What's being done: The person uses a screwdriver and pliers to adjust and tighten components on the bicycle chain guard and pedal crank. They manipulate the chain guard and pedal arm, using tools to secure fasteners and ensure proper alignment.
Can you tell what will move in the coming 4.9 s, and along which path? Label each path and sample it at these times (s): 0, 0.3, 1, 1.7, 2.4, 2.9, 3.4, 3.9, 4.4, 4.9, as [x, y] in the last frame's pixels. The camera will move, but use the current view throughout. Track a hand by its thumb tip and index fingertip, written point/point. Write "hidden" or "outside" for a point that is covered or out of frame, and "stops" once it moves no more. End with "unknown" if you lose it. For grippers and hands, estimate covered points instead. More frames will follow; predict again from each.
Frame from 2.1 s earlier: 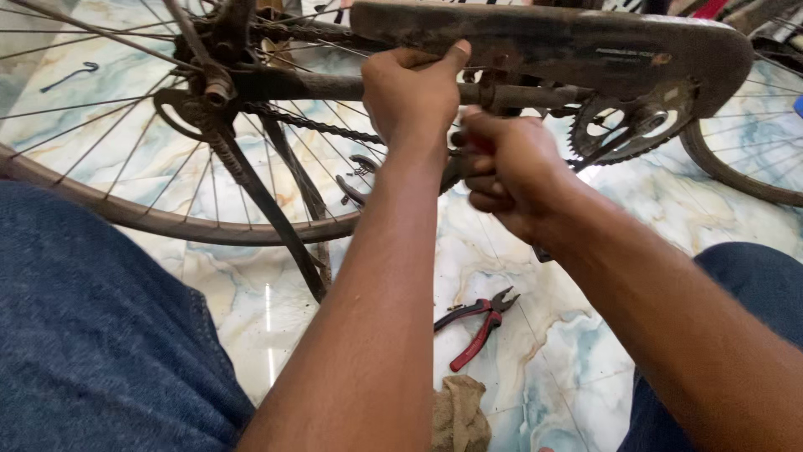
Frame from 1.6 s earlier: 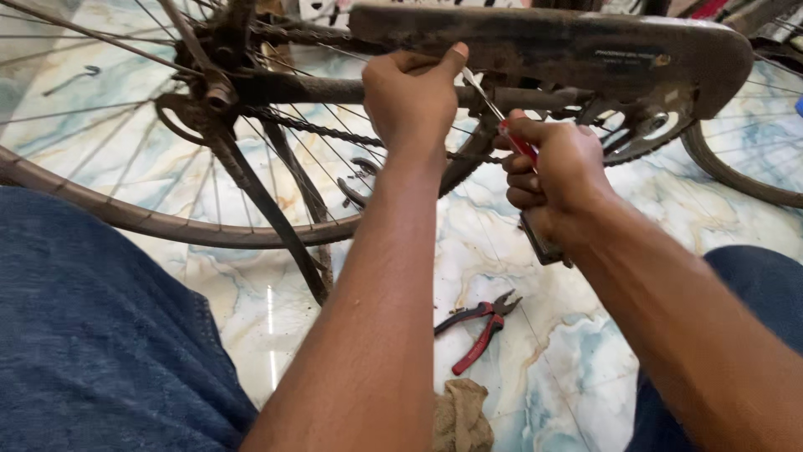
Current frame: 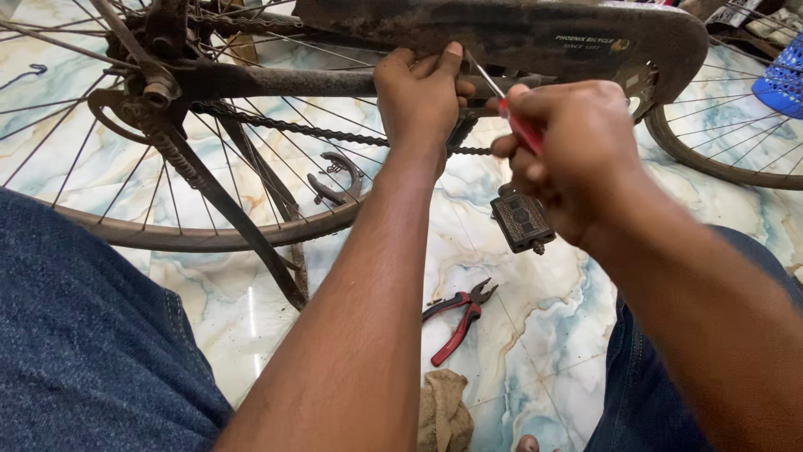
red-handled screwdriver: [508, 112] [525, 116] [517, 95] [516, 118] [498, 89] [501, 99] [496, 77] [493, 85] [535, 90] [521, 95]
left hand: [456, 43]/[443, 56] [455, 42]/[443, 52] [454, 42]/[450, 53] [454, 45]/[445, 51] [459, 43]/[422, 46] [453, 43]/[434, 51] [458, 38]/[440, 50] [460, 45]/[447, 48] [435, 40]/[440, 44] [452, 47]/[436, 51]
right hand: [532, 92]/[508, 106] [543, 76]/[516, 90] [511, 65]/[490, 69] [508, 88]/[491, 85] [504, 88]/[488, 100] [500, 88]/[482, 108] [512, 74]/[500, 90] [496, 98]/[500, 84] [534, 52]/[517, 62] [498, 107]/[499, 68]

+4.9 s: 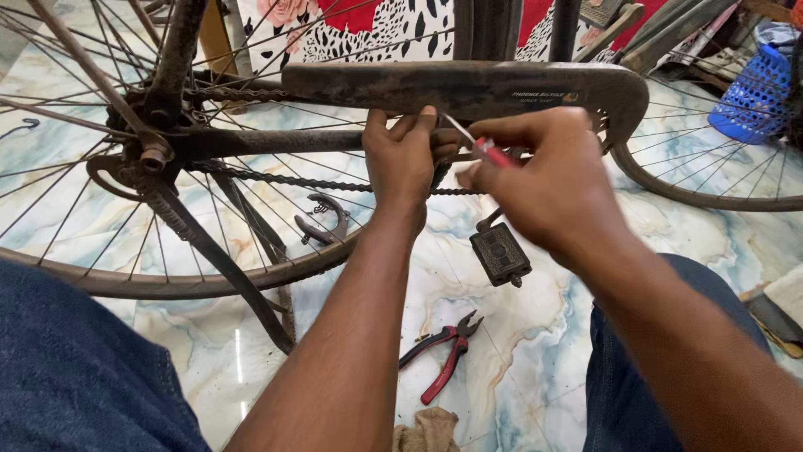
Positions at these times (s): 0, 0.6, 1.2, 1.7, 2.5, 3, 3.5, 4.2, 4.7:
right hand: [467, 161]/[467, 126] [511, 94]/[487, 132] [495, 110]/[468, 104] [480, 145]/[478, 138] [464, 154]/[465, 127] [466, 124]/[454, 114] [466, 150]/[462, 141] [459, 147]/[461, 123] [501, 126]/[483, 132]

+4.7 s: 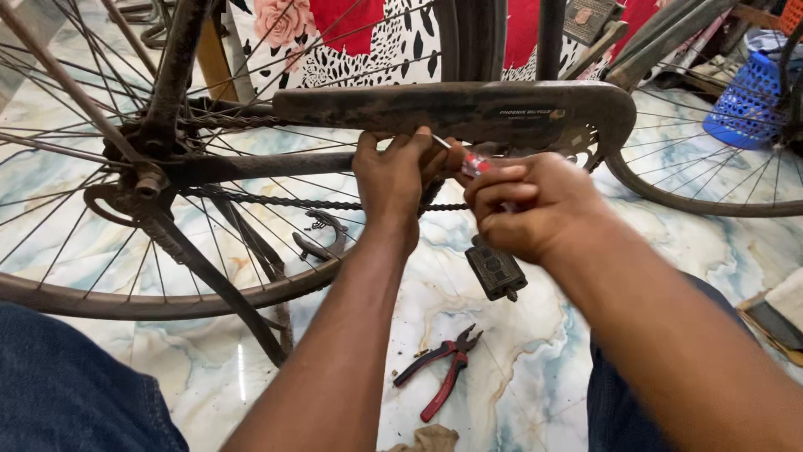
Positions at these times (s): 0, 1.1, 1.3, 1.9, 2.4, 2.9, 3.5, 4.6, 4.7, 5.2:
red-handled screwdriver: [477, 166] [476, 181] [472, 168] [482, 175] [475, 172] [486, 176] [461, 178] [454, 187] [474, 196] [465, 201]
left hand: [429, 131]/[410, 124] [429, 127]/[411, 123] [429, 130]/[410, 127] [427, 129]/[410, 129] [425, 125]/[409, 127] [428, 126]/[412, 121] [420, 173]/[418, 137] [413, 159]/[420, 137] [413, 163]/[420, 140] [425, 157]/[414, 138]
right hand: [494, 143]/[477, 149] [463, 156]/[452, 153] [447, 168]/[450, 144] [486, 143]/[470, 146] [468, 145]/[454, 145] [491, 156]/[478, 144] [460, 191]/[455, 182] [459, 177]/[456, 182] [466, 169]/[457, 178] [456, 183]/[452, 173]

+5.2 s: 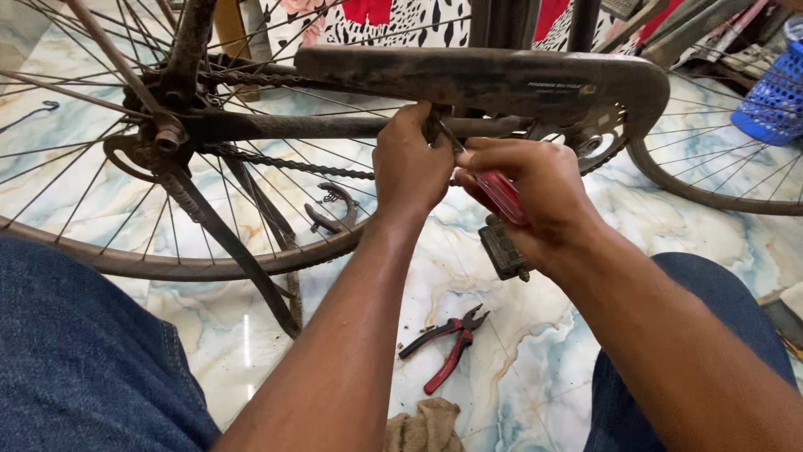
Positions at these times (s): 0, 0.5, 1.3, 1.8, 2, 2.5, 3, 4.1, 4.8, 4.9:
red-handled screwdriver: [483, 177] [470, 162] [481, 150] [478, 149] [477, 151] [480, 168] [484, 182] [478, 176] [472, 164] [471, 164]
left hand: [442, 129]/[432, 108] [446, 130]/[445, 120] [441, 124]/[438, 116] [440, 126]/[433, 110] [441, 126]/[435, 110] [439, 130]/[438, 117] [444, 126]/[446, 106] [446, 121]/[435, 110] stops
right hand: [476, 156]/[471, 146] [486, 145]/[472, 146] [477, 158]/[475, 142] [479, 165]/[473, 152] [478, 165]/[473, 152] [476, 175]/[480, 166] [492, 158]/[487, 166] [462, 167]/[470, 151] [469, 167]/[460, 161] [470, 168]/[461, 161]

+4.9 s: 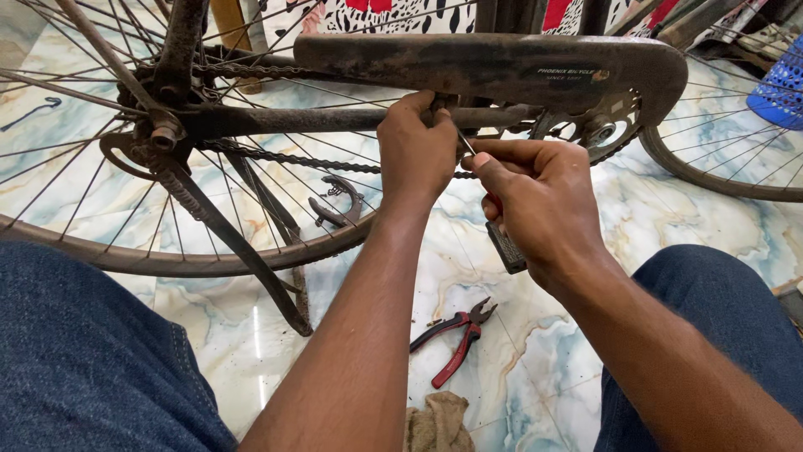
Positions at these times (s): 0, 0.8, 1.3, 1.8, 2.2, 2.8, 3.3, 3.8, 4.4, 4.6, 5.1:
red-handled screwdriver: [474, 156] [474, 158] [489, 158] [490, 159] [492, 160] [471, 160] [488, 167] [513, 213] [540, 203] [541, 218] [601, 213]
black metal chain guard: [493, 68] [493, 68] [493, 68] [493, 68] [493, 68] [493, 68] [493, 68] [493, 68] [513, 55] [522, 55] [526, 62]
left hand: [443, 107]/[435, 98] [446, 108]/[443, 113] [439, 106]/[447, 103] [435, 113]/[441, 113] [433, 112]/[445, 107] [431, 106]/[441, 102] [432, 105]/[444, 102] [445, 114]/[444, 105] [436, 58]/[430, 16] [429, 73]/[428, 35] [438, 75]/[440, 38]
right hand: [474, 159]/[464, 152] [474, 159]/[463, 154] [511, 147]/[489, 145] [473, 149]/[478, 148] [498, 128]/[491, 143] [464, 163]/[465, 173] [475, 133]/[469, 153] [486, 154]/[483, 182] [525, 169]/[508, 189] [520, 188]/[510, 207] [593, 181]/[573, 194]

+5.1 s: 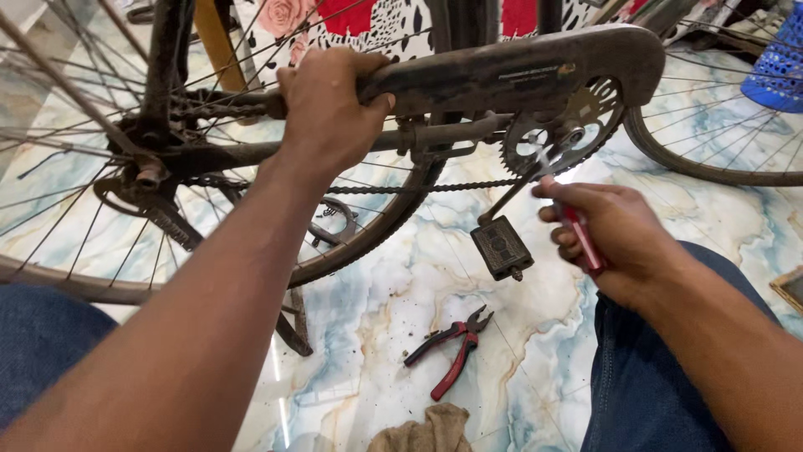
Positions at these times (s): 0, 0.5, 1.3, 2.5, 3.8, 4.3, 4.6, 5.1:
red-handled screwdriver: [567, 213] [605, 216] [477, 330] [465, 327] [457, 361] stops
small metal screw: [430, 334] [430, 334] [430, 334] [423, 310] hidden hidden hidden hidden
left hand: [391, 99]/[389, 65] [496, 146]/[496, 134] [414, 334]/[406, 331] [419, 310]/[413, 306] [400, 211]/[393, 225] outside unknown
right hand: [552, 184]/[538, 198] [592, 185]/[587, 193] [461, 313]/[461, 316] [455, 310]/[478, 307] [421, 275]/[418, 277] [402, 290]/[402, 297] [403, 236]/[401, 241] [402, 241]/[399, 247]

